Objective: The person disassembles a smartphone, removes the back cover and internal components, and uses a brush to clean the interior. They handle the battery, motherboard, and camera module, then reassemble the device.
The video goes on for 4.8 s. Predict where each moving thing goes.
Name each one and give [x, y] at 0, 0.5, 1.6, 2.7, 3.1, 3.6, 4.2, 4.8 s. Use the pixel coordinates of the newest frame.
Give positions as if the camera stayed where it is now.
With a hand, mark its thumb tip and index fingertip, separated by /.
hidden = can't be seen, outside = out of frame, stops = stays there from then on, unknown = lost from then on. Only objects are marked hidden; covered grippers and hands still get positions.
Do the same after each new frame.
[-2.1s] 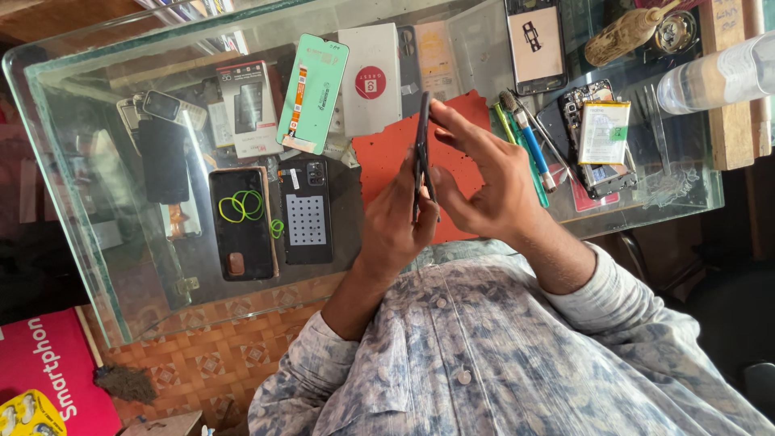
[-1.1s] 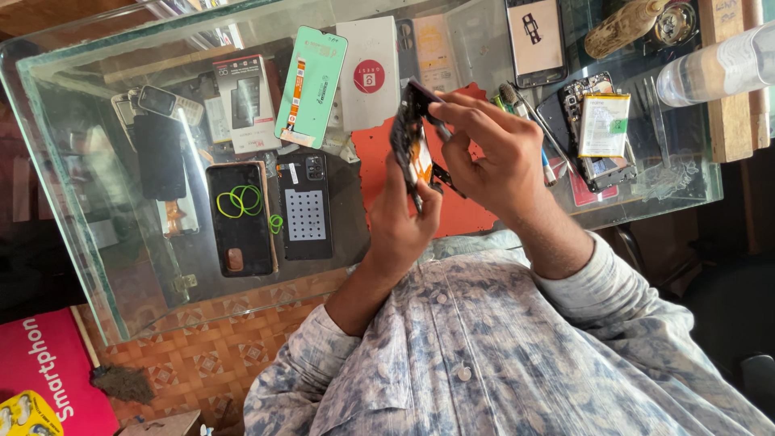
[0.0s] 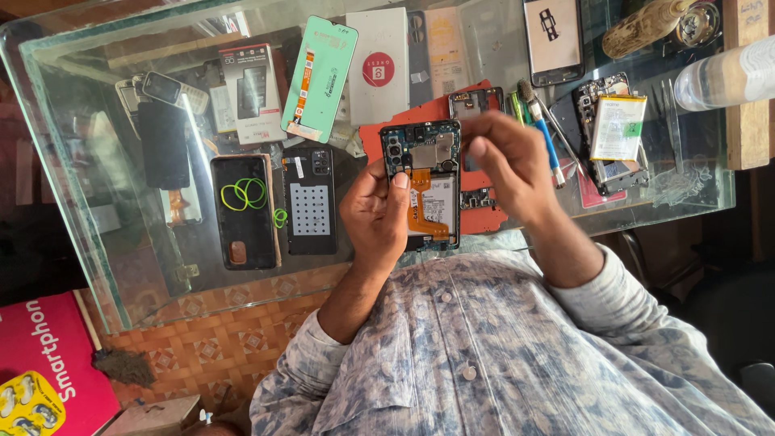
opened smartphone with orange flex cable: [423, 185] [434, 190] [400, 195] [391, 202] [392, 205] stops
thin metal pry tool: [559, 136] [559, 136] [559, 136] [548, 115] [543, 112] [565, 116] [568, 114] [573, 98]
left hand: [402, 178]/[405, 164] [394, 183]/[398, 144] [391, 190]/[367, 164] [390, 204]/[362, 177] [391, 206]/[365, 179] [385, 207]/[360, 182] stops
right hand: [471, 144]/[456, 130] [461, 191]/[438, 187] [449, 183]/[436, 184] [556, 134]/[561, 131] [549, 125]/[558, 127] [564, 125]/[571, 104] [568, 114]/[562, 92] [579, 121]/[560, 100]

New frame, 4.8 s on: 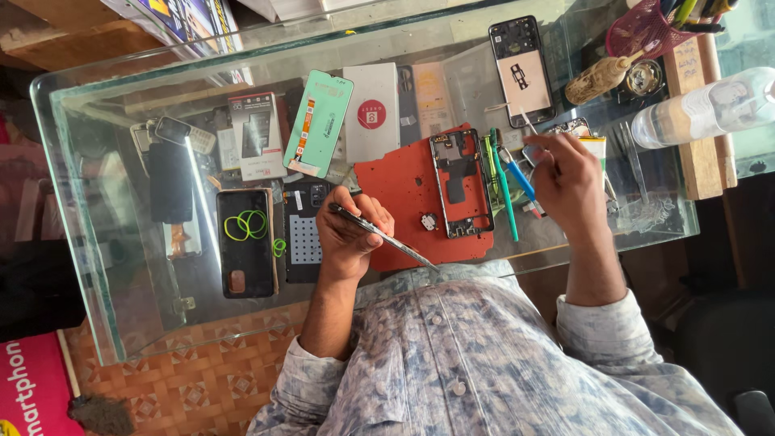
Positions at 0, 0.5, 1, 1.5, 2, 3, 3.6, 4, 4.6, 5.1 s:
opened smartphone with orange flex cable: [383, 236] [389, 249] [398, 276] [398, 277] [389, 264] [403, 233] [405, 237] [406, 239] [408, 233] [378, 222]
thin metal pry tool: [538, 139] [514, 280] [515, 311] [523, 326] [510, 345] [498, 311] [489, 297] [486, 300] [487, 290] [522, 178]
left hand: [380, 238]/[357, 215] [405, 274]/[366, 235] [408, 322]/[372, 266] [410, 318]/[375, 266] [414, 292]/[372, 251] [417, 232]/[383, 213] [416, 229]/[385, 214] [418, 231]/[387, 216] [419, 224]/[392, 209] [357, 211]/[336, 192]
right hand: [546, 159]/[529, 141] [506, 271]/[484, 255] [472, 306]/[457, 295] [465, 310]/[449, 294] [462, 299]/[444, 285] [457, 246]/[445, 230] [457, 242]/[442, 231] [458, 242]/[444, 231] [462, 237]/[449, 225] [542, 171]/[525, 156]

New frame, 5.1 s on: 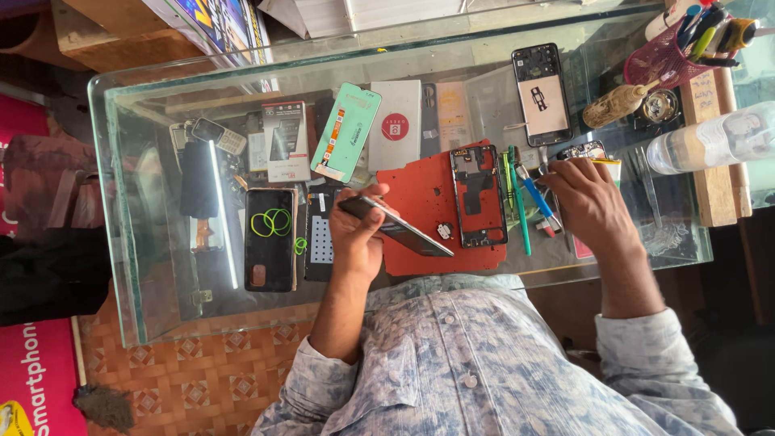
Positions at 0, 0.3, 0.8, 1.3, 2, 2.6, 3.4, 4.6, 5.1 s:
opened smartphone with orange flex cable: [397, 226] [375, 232] [380, 223] [389, 221] [408, 233] [429, 220] [426, 217] [432, 212] [433, 214]
black phone inner frame: [478, 196] [478, 196] [476, 192] [500, 167] stops
small silver and black phone component: [444, 230] [444, 230] [444, 230] [444, 230] [476, 217] [491, 212] [482, 218] stops
left hand: [379, 215]/[360, 196] [352, 226]/[334, 211] [350, 228]/[332, 216] [367, 237]/[346, 219] [412, 264]/[374, 221] [420, 253]/[393, 205] [403, 257]/[377, 198] [469, 239]/[473, 213] [470, 238]/[472, 217]
right hand: [556, 190]/[540, 175] [561, 198]/[536, 178] [449, 248]/[442, 218] [466, 237]/[461, 213] [479, 225]/[479, 212] [496, 215]/[494, 210] [486, 232]/[486, 218] [486, 229]/[483, 218] [487, 224]/[483, 215]

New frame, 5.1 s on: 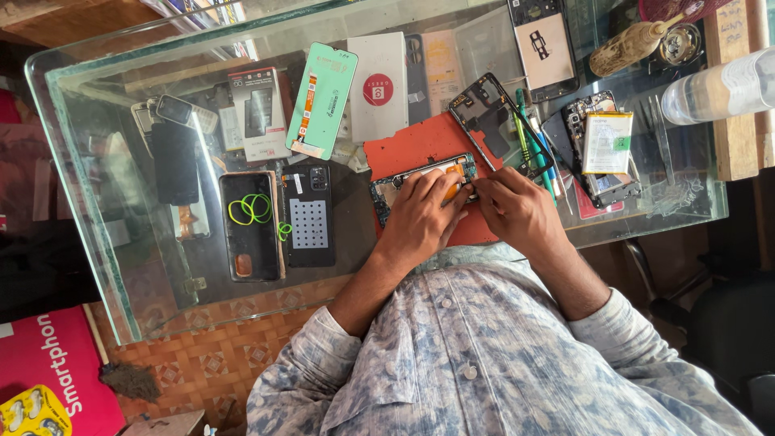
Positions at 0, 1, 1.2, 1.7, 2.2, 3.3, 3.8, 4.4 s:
black phone inner frame: [500, 127] [497, 129] [504, 134] [436, 196] [426, 197] stops
left hand: [465, 211]/[466, 188] [466, 213]/[471, 182] [442, 198]/[440, 170] [397, 199]/[395, 173] [392, 209]/[377, 175] [395, 235]/[377, 200] [394, 229]/[380, 197] [390, 231]/[377, 200]
right hand: [483, 194]/[478, 185] [517, 162]/[535, 122] [533, 144]/[540, 128] [466, 228]/[456, 213] [465, 220]/[452, 157] [461, 215]/[448, 152] [479, 209]/[466, 154] [473, 209]/[462, 154]

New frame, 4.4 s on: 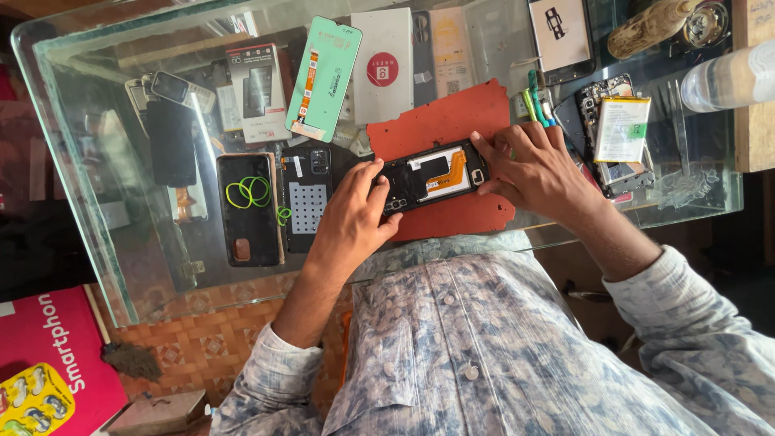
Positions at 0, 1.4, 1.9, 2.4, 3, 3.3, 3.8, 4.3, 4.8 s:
opened smartphone with orange flex cable: [434, 177] [436, 166] [450, 160] [439, 161] [459, 164] [465, 172] [444, 167] [449, 173] [460, 170]
black phone inner frame: [434, 177] [438, 163] [451, 157] [440, 158] [458, 161] [465, 170] [445, 162] [449, 171] [460, 169]
left hand: [394, 215]/[382, 182] [421, 174]/[423, 160] [434, 174]/[435, 145] [463, 161]/[470, 151] [454, 179]/[450, 155] [459, 179]/[458, 167] [403, 165]/[402, 151] [430, 176]/[430, 168] [456, 184]/[457, 162]
right hand: [481, 196]/[473, 137] [452, 166]/[444, 160] [495, 156]/[496, 140] [489, 163]/[490, 149] [498, 170]/[502, 154] [486, 179]/[487, 164] [469, 185]/[478, 153] [467, 178]/[467, 169] [494, 176]/[494, 163]

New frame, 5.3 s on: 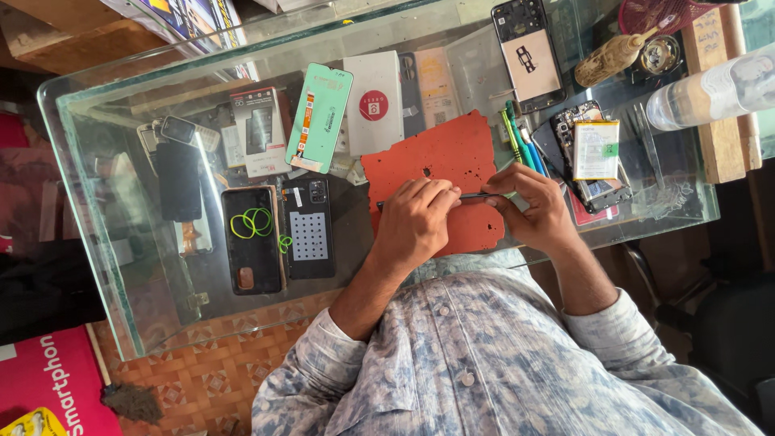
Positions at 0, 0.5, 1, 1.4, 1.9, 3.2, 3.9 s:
opened smartphone with orange flex cable: [441, 200] [462, 203] [436, 200] [433, 189] [429, 188] [445, 182] [445, 182]
black phone inner frame: [441, 199] [462, 199] [436, 199] [433, 189] [429, 188] [445, 182] [445, 182]
yellow-green precision screwdriver: [511, 137] [511, 137] [511, 137] [511, 137] [511, 137] [473, 123] [455, 224]
left hand: [454, 200]/[453, 192] [439, 207]/[439, 190] [426, 201]/[424, 194] [311, 202]/[311, 195] [319, 231]/[314, 231] [338, 202]/[361, 201] [410, 233]/[379, 214]
right hand: [487, 199]/[487, 187] [491, 198]/[492, 180] [456, 223]/[465, 173] [460, 192]/[440, 177] [444, 214]/[432, 181] [475, 147]/[482, 129] [436, 243]/[454, 220]

